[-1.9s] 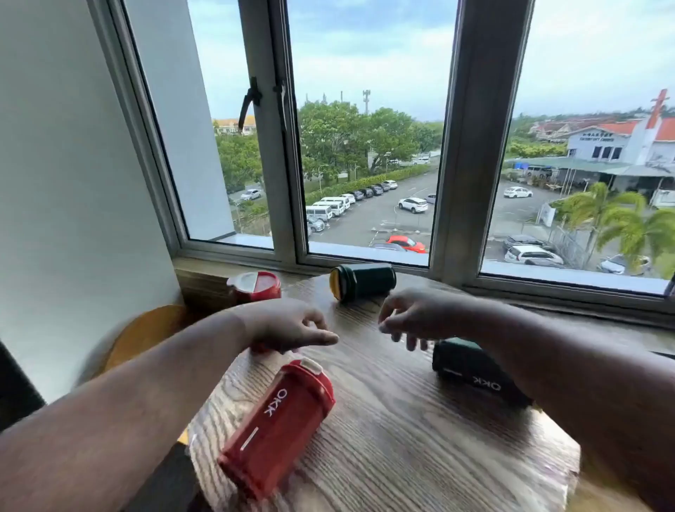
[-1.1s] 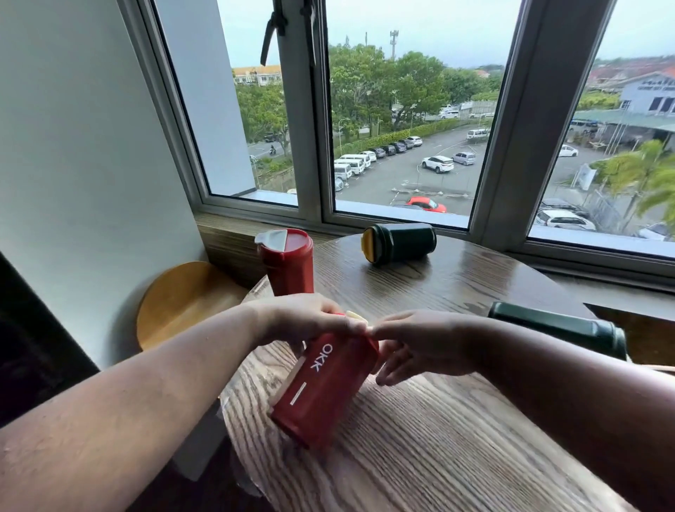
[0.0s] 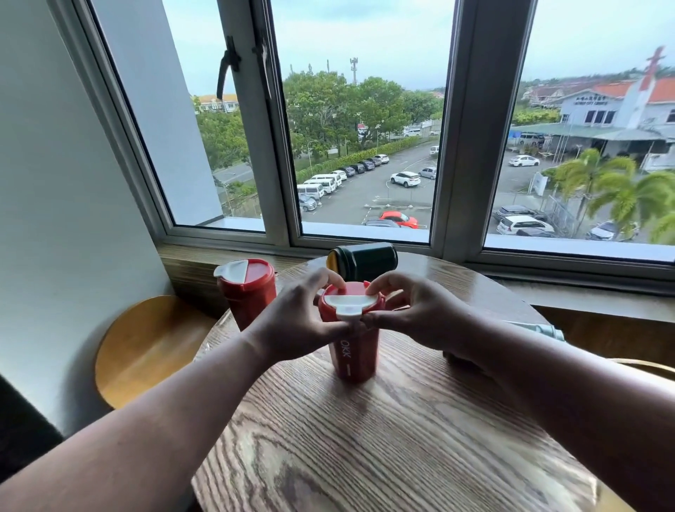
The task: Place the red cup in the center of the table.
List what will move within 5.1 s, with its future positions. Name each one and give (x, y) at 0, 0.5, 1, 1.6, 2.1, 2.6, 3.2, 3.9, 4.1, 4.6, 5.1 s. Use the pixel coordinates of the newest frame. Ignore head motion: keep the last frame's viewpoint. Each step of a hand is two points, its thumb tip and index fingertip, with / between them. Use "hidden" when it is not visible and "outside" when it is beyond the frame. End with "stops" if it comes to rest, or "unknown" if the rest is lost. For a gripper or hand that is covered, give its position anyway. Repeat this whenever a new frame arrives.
red cup with white lid flap: (352, 333) (423, 336) (423, 336) (423, 336) (423, 336) (390, 341) (384, 358) (374, 355) (371, 355) (362, 352) (362, 352)
green cup with yellow lid flap: (517, 334) (517, 334) (538, 355) (496, 335) (467, 327) (452, 321) (423, 327) (423, 328) (425, 328) (419, 339) (419, 339)
red cup with white lid flap: (248, 292) (248, 292) (248, 292) (248, 292) (248, 292) (248, 292) (248, 292) (248, 292) (248, 292) (255, 303) (264, 300)
left hand: (363, 326)/(345, 293) (455, 311)/(422, 271) (543, 394)/(548, 314) (527, 337)/(487, 271) (485, 320)/(427, 284) (398, 325)/(360, 275) (396, 351)/(373, 271) (405, 353)/(382, 269) (409, 352)/(379, 270) (266, 282)/(258, 259) (255, 304)/(247, 254)
right hand: (362, 320)/(366, 298) (467, 296)/(469, 288) (553, 344)/(549, 352) (483, 294)/(494, 259) (440, 307)/(445, 255) (448, 336)/(448, 290) (428, 343)/(423, 295) (427, 343)/(424, 296) (428, 322)/(428, 276) (352, 258)/(351, 245) (264, 274)/(273, 256)

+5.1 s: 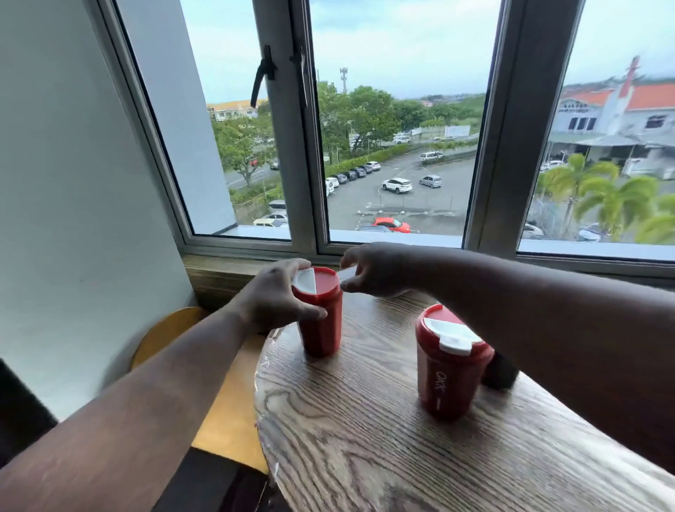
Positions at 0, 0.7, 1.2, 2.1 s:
red cup with white lid flap: (319, 310) (401, 317) stops
left hand: (326, 315)/(307, 263) (407, 323)/(402, 262) (413, 322)/(407, 264) (396, 251)/(390, 245)
right hand: (339, 285)/(340, 265) (411, 285)/(417, 279) (415, 288)/(421, 280) (455, 257)/(462, 260)

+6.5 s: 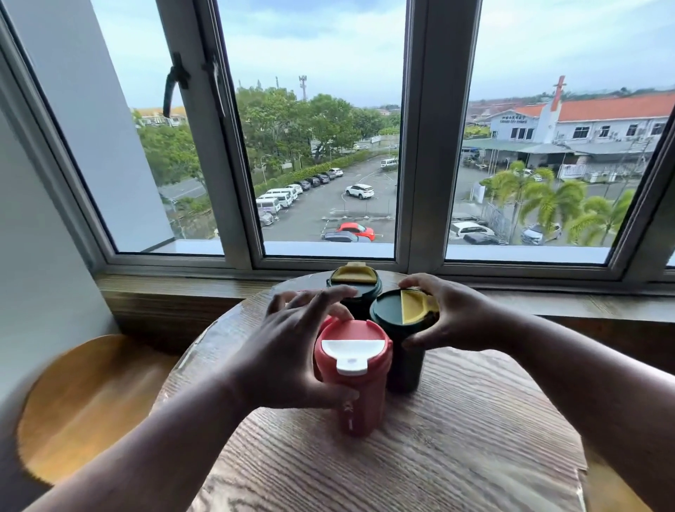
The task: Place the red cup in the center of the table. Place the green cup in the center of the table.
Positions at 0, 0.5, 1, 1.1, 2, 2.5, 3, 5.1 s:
right hand: (405, 350)/(394, 289) (405, 350)/(392, 285) (404, 348)/(394, 284) (405, 347)/(393, 285) (400, 349)/(392, 282) (404, 350)/(396, 283) (400, 353)/(401, 279) outside

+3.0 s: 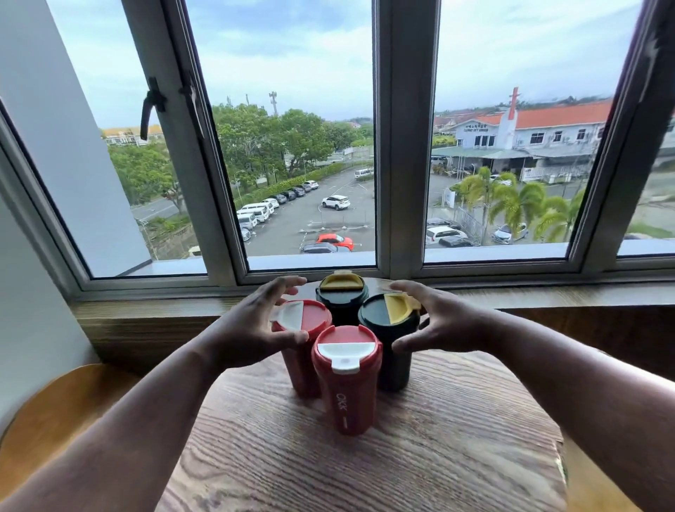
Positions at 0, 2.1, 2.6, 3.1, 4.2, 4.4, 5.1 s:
left hand: (309, 339)/(308, 282) outside unknown
right hand: (391, 351)/(386, 283) outside outside outside outside outside outside

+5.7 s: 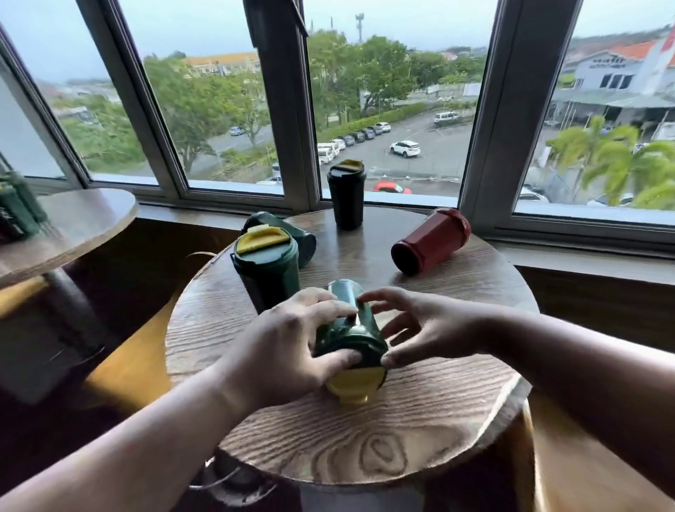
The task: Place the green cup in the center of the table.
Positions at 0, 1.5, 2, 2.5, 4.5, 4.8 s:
green cup with yellow lid flap: (351, 340) (354, 277) stops
left hand: (360, 356)/(358, 307) (345, 228)/(345, 230) (264, 202)/(263, 203) (249, 257)/(273, 223) (345, 209)/(364, 190) (407, 201)/(417, 186)
right hand: (384, 368)/(353, 303) (364, 225)/(369, 262) (324, 208)/(343, 221) (278, 235)/(293, 224) (390, 195)/(394, 191) (459, 204)/(463, 207)

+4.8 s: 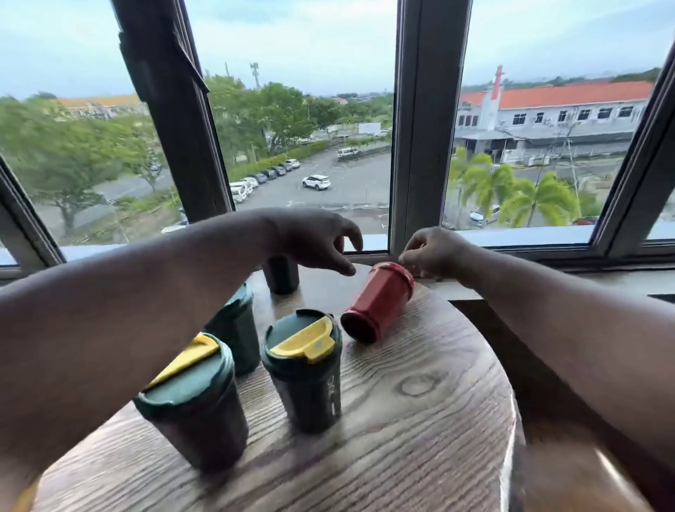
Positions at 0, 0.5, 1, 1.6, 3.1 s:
red cup with white lid flap: (378, 302) (378, 303) (372, 297) (359, 323) (357, 319)
green cup with yellow lid flap: (281, 274) (281, 274) (281, 274) (281, 274) (281, 257)
left hand: (354, 270)/(359, 249) (389, 293)/(395, 252) (381, 288)/(377, 254) (360, 322)/(348, 285) (290, 254)/(274, 207)
right hand: (401, 260)/(405, 261) (404, 269)/(402, 288) (384, 274)/(387, 267) (369, 318)/(362, 284) (288, 238)/(297, 246)

